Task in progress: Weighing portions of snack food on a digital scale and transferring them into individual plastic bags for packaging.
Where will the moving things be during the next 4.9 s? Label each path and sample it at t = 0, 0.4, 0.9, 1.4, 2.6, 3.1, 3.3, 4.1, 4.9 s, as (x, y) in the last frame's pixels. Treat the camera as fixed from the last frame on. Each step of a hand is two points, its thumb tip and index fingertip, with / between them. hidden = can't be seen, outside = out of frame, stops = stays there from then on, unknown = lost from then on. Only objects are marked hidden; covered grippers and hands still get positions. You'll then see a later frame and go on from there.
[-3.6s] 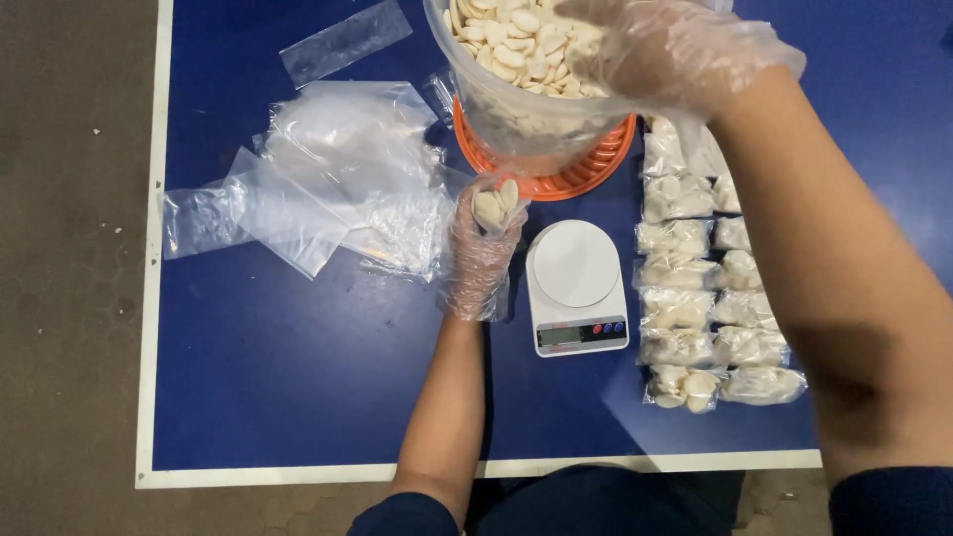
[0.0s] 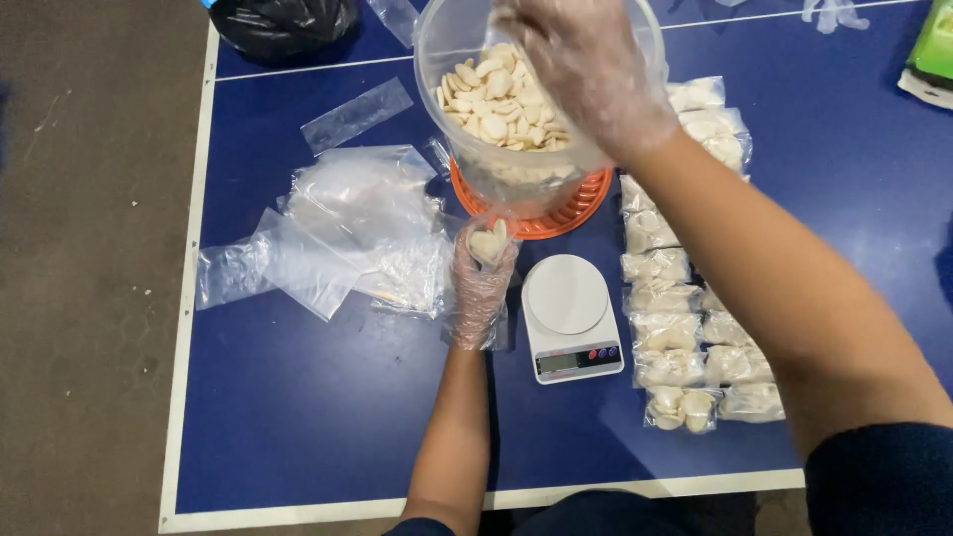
clear plastic bag of pale chips: (487, 243) (488, 249) (575, 334) (679, 440) (772, 494) (688, 373) (689, 367) (653, 378) (597, 321)
pinch of pale chips: hidden (693, 359) (719, 352) hidden hidden hidden hidden hidden hidden
left hand: (515, 243)/(488, 221) (521, 236)/(490, 219) (600, 332)/(563, 297) (717, 464)/(706, 388) (742, 451)/(740, 401) (696, 357)/(677, 327) (681, 356)/(671, 317) (658, 411)/(651, 353) (578, 299)/(573, 312)

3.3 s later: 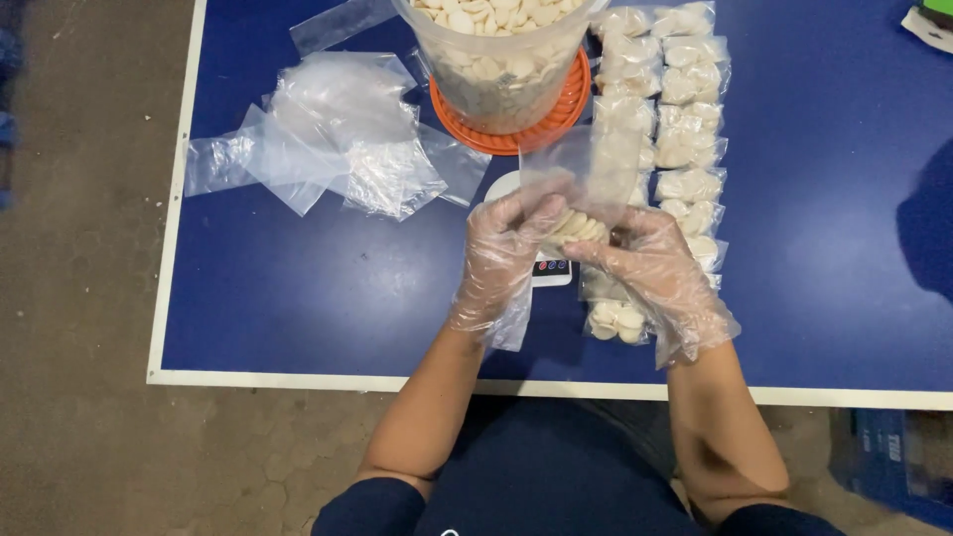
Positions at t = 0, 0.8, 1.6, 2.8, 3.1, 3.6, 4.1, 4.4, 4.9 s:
clear plastic bag of pale chips: (573, 220) (558, 247) (532, 211) (534, 218) (534, 218) (539, 212) (527, 216) (463, 184) (477, 198)
left hand: (573, 215)/(569, 180) (560, 278)/(560, 225) (519, 192)/(517, 209) (445, 216)/(449, 213) (483, 220)/(485, 220) (543, 235)/(518, 193) (539, 231)/(527, 193) (494, 198)/(447, 166) (497, 202)/(464, 179)
right hand: (548, 253)/(558, 207) (567, 228)/(559, 227) (801, 162)/(800, 145) (786, 209)/(777, 197) (788, 212)/(778, 197) (787, 211)/(778, 196) (788, 207)/(782, 195) (793, 188)/(803, 174) (557, 223)/(575, 211)

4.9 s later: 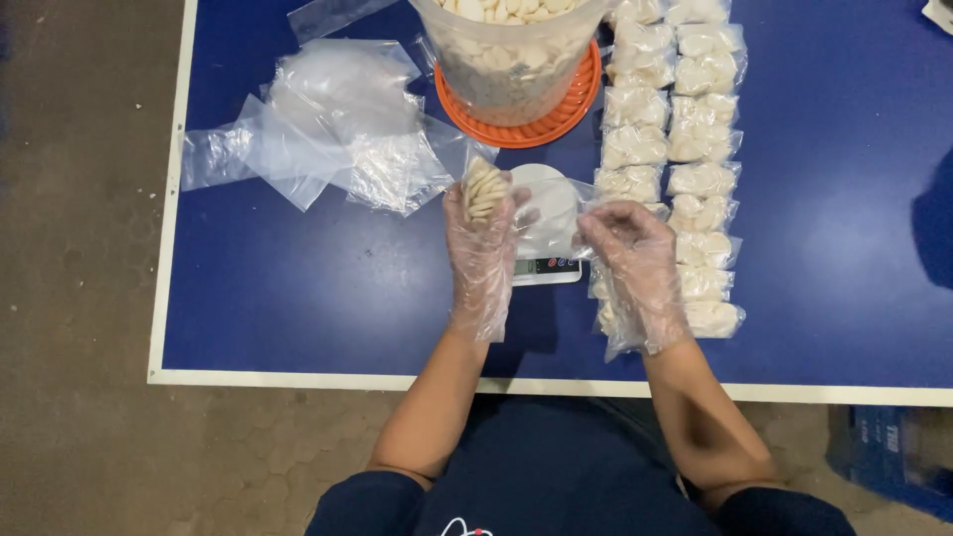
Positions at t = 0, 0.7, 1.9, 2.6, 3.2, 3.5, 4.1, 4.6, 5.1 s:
clear plastic bag of pale chips: (491, 194) (525, 214) (521, 234) (478, 222) (457, 215) (457, 220) (494, 246) (480, 236) (545, 263)
left hand: (513, 198)/(477, 174) (538, 228)/(512, 197) (559, 251)/(534, 205) (497, 230)/(480, 203) (460, 226)/(462, 215) (472, 224)/(464, 219) (500, 258)/(503, 220) (474, 238)/(481, 213) (543, 264)/(538, 243)
right hand: (573, 219)/(591, 206) (653, 211)/(654, 209) (587, 290)/(583, 262) (594, 214)/(591, 198) (565, 43)/outside (528, 214)/(532, 200) (547, 255)/(549, 228) (578, 224)/(598, 187) (552, 246)/(561, 225)

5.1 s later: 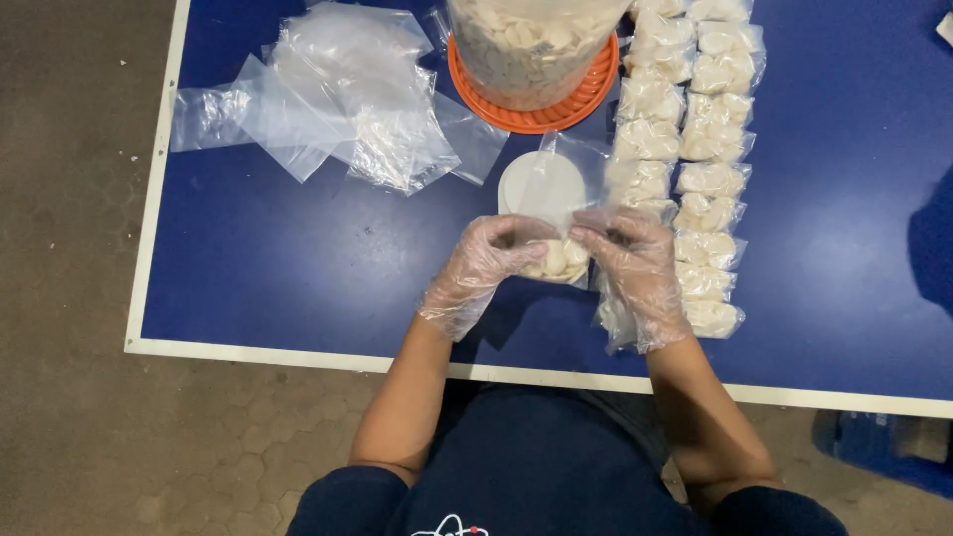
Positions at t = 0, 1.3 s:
clear plastic bag of pale chips: (557, 250) (550, 199)
left hand: (556, 251)/(551, 230) (542, 192)/(524, 179)
right hand: (565, 233)/(577, 212) (748, 181)/(757, 158)

